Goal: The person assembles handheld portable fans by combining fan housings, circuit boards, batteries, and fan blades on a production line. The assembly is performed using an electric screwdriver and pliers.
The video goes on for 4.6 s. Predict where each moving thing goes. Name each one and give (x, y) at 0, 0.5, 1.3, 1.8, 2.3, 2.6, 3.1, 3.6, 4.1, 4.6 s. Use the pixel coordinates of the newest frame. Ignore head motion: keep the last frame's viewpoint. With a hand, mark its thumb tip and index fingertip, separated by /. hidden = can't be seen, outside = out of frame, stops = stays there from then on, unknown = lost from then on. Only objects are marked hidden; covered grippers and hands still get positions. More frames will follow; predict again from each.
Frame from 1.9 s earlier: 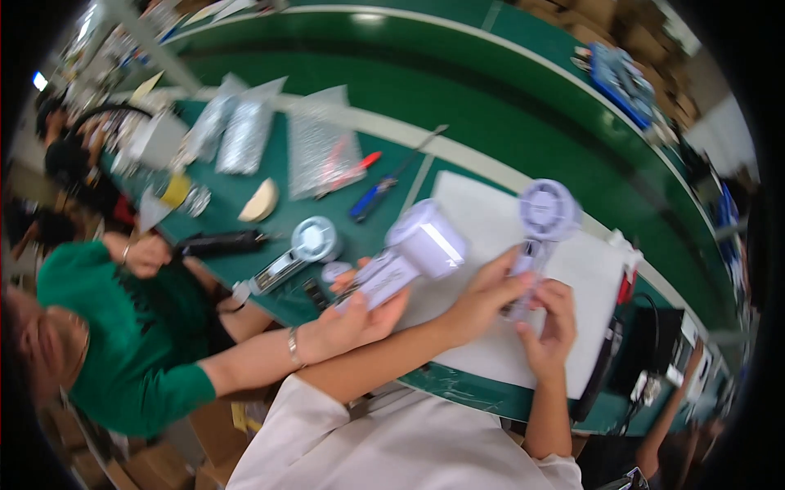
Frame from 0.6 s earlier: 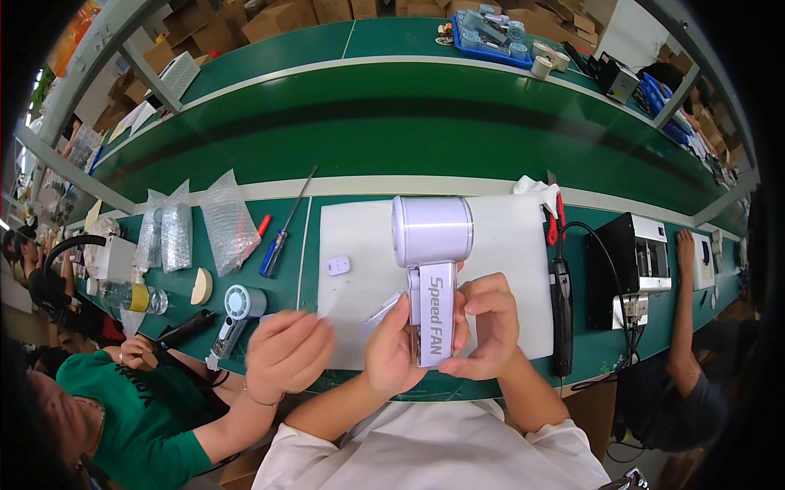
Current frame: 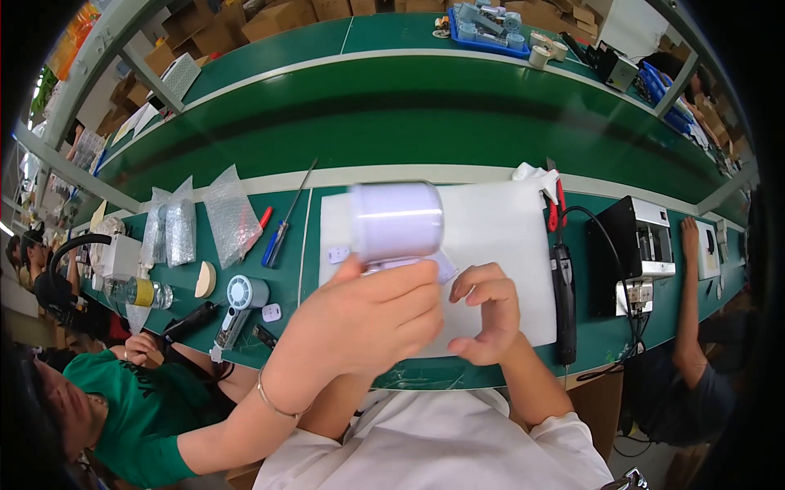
purple handheld fan: (439, 267) (418, 277) (442, 216) (454, 220) (419, 235) (418, 236) (457, 221) (474, 202) (463, 228) (450, 259)
left hand: (421, 319)/(409, 316) (404, 311)/(390, 270) (408, 234)/(454, 233) (414, 239)/(459, 241) (386, 248)/(450, 247) (382, 252)/(449, 248) (405, 242)/(459, 244) (415, 237)/(452, 256) (410, 256)/(458, 256) (415, 277)/(468, 280)
right hand: (444, 343)/(468, 298) (460, 283)/(467, 264) (482, 267)/(484, 248) (490, 258)/(486, 241) (452, 281)/(452, 262) (450, 282)/(450, 263) (482, 272)/(477, 252) (494, 259)/(496, 233) (481, 267)/(471, 250) (463, 274)/(439, 271)

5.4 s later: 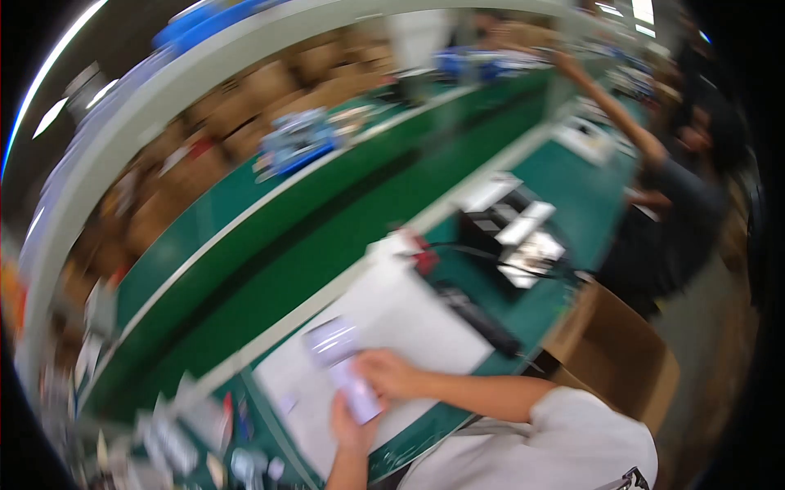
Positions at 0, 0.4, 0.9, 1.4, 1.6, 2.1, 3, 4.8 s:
purple handheld fan: (341, 363) (366, 328) (368, 317) (375, 322) (386, 311) (344, 379) (424, 328) (410, 335)
left hand: (338, 387)/(364, 374) (365, 356)/(377, 342) (371, 349)/(380, 335) (380, 356)/(392, 348) (377, 358)/(377, 356) (351, 383)/(329, 360) (469, 445)/(451, 403) (572, 401)/(584, 378)
right hand: (352, 362)/(352, 377) (383, 328)/(369, 332) (389, 319)/(373, 315) (393, 326)/(379, 321) (391, 332)/(387, 315) (366, 404)/(351, 374) (433, 358)/(429, 326) (435, 360)/(432, 326)

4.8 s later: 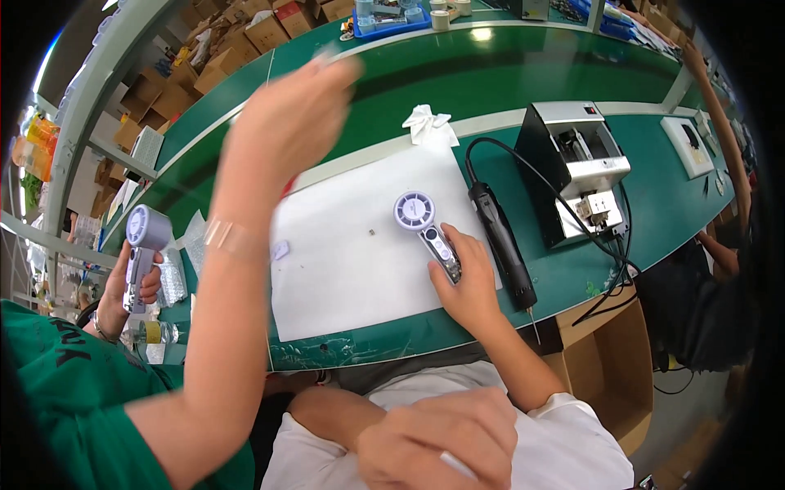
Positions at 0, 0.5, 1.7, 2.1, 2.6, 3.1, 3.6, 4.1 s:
purple handheld fan: (424, 228) (443, 227) (451, 226) stops
left hand: (539, 402)/(569, 384) (483, 309)/(469, 305) (188, 345)/(178, 356) (166, 340)/(164, 331) (183, 347)/(174, 345) (187, 347)/(177, 350) (187, 350)/(179, 353) (187, 354)/(180, 355)
right hand: (439, 266)/(450, 228) (455, 262)/(458, 228) (454, 256)/(467, 230) stops

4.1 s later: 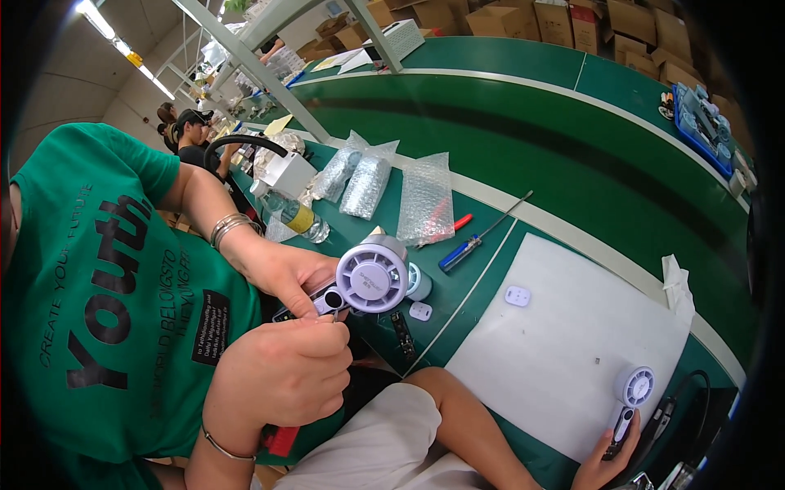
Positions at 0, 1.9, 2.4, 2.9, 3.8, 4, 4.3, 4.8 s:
left hand: (351, 363)/(342, 361) (329, 387)/(318, 388) (333, 359)/(324, 366) (329, 371)/(314, 379) (298, 302)/(295, 311) (299, 306)/(297, 312) (303, 311)/(303, 316) (314, 320)/(316, 319)

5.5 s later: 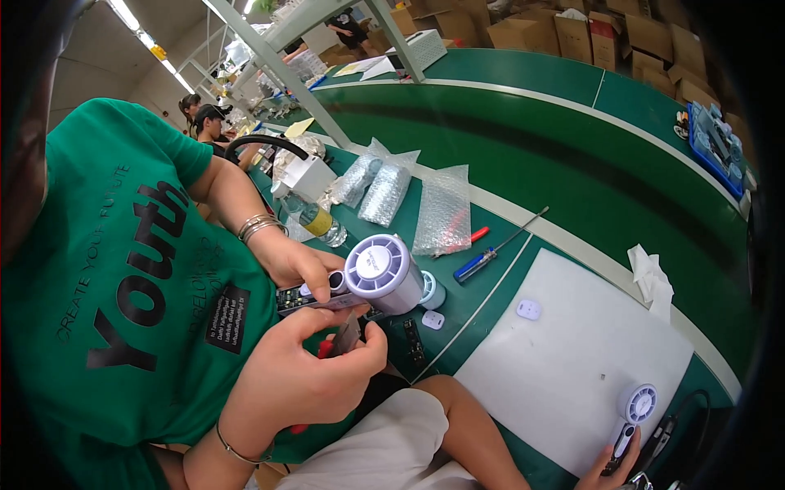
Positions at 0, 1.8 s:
left hand: (330, 316)/(357, 322) (303, 246)/(361, 258)

